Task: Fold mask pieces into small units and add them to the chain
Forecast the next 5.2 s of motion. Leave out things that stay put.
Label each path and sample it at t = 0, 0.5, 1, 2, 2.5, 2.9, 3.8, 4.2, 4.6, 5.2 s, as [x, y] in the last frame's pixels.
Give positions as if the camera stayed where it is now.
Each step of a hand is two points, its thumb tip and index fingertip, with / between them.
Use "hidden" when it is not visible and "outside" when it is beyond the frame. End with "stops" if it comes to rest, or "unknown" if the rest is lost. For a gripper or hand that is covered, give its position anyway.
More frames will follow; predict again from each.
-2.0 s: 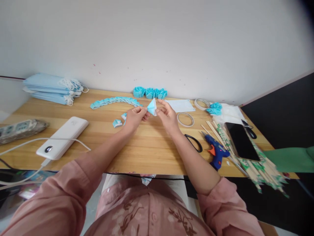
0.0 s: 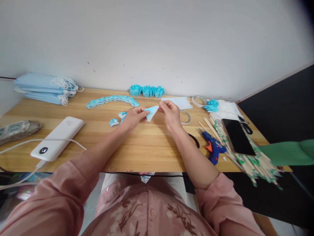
small blue and white mask piece: [152, 112] [145, 106] [146, 105] [145, 106] [145, 105] [146, 107] [151, 113] [150, 111] [150, 103] [143, 103]
left hand: [151, 111]/[146, 114] [145, 104]/[141, 109] [146, 105]/[142, 109] [145, 104]/[142, 109] [145, 104]/[142, 108] [146, 106]/[143, 109] [155, 113]/[151, 114] [151, 110]/[145, 114] [146, 102]/[148, 107] [144, 102]/[145, 103]
right hand: [160, 101]/[161, 106] [152, 110]/[147, 105] [147, 112]/[144, 113] [148, 114]/[146, 107] [149, 115]/[143, 111] [148, 112]/[145, 114] [154, 107]/[152, 105] [154, 105]/[153, 101] [155, 108]/[156, 96] [159, 107]/[155, 103]

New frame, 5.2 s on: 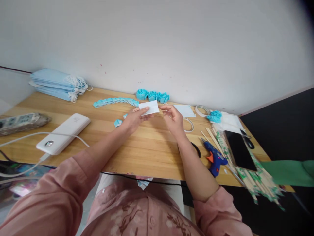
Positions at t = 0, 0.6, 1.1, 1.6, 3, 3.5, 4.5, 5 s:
left hand: [151, 106]/[151, 107] [151, 105]/[155, 110] [155, 113]/[154, 113] [155, 112]/[154, 111] [151, 107]/[151, 111] [152, 109]/[150, 112] [153, 111]/[151, 114] [150, 107]/[150, 111]
right hand: [164, 113]/[160, 108] [160, 112]/[159, 112] [158, 112]/[158, 115] [159, 111]/[160, 102] [156, 113]/[158, 119] [162, 113]/[160, 106] [154, 115]/[155, 106] [155, 115]/[155, 107]

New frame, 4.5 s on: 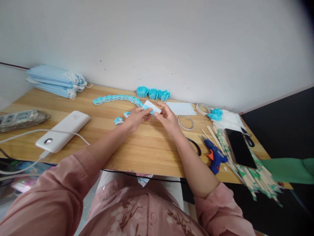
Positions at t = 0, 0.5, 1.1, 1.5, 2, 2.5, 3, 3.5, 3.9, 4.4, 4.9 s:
right hand: [155, 113]/[156, 104] [156, 113]/[156, 105] [154, 115]/[152, 110] [155, 114]/[154, 107] [161, 110]/[161, 101] [158, 116]/[153, 110] [154, 115]/[152, 115] [156, 113]/[156, 113] [156, 113]/[157, 114] [157, 112]/[158, 106] [157, 112]/[155, 105]

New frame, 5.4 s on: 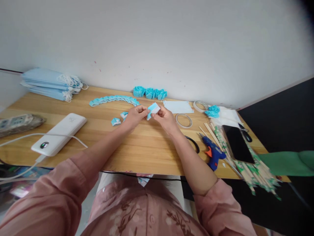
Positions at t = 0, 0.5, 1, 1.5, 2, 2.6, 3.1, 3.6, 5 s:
small blue and white mask piece: [153, 110] [152, 113] [149, 114] [148, 114] [147, 115] [150, 114] [151, 107] [151, 107] [154, 111]
right hand: [151, 114]/[150, 106] [155, 109]/[156, 109] [154, 111]/[154, 111] [154, 115]/[150, 114] [154, 116]/[150, 114] [152, 112]/[153, 116] [159, 106]/[158, 104] [154, 111]/[154, 113] [156, 108]/[157, 110]

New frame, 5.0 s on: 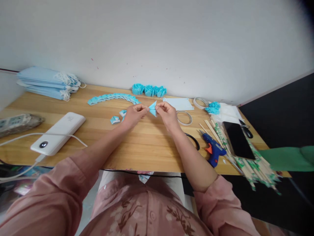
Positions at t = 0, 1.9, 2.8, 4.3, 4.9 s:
small blue and white mask piece: [153, 109] [154, 108] [157, 103] [154, 109] [156, 111]
left hand: [151, 109]/[147, 112] outside [156, 103]/[153, 107] [155, 107]/[153, 111] [159, 107]/[155, 113]

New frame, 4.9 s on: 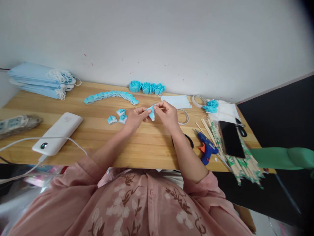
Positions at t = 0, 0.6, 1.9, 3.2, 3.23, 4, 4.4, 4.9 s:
small blue and white mask piece: [152, 113] [152, 113] [151, 113] [145, 106] [145, 105] [146, 105] stops
left hand: [154, 109]/[151, 114] [153, 109]/[151, 115] [153, 110]/[150, 114] [145, 104]/[144, 108] [145, 104]/[144, 108] [147, 105]/[145, 109] [148, 106]/[145, 109] [149, 108]/[146, 110]
right hand: [155, 106]/[154, 108] [152, 108]/[152, 108] [154, 106]/[154, 108] [151, 112]/[145, 108] [151, 112]/[145, 108] [148, 110]/[149, 111] stops

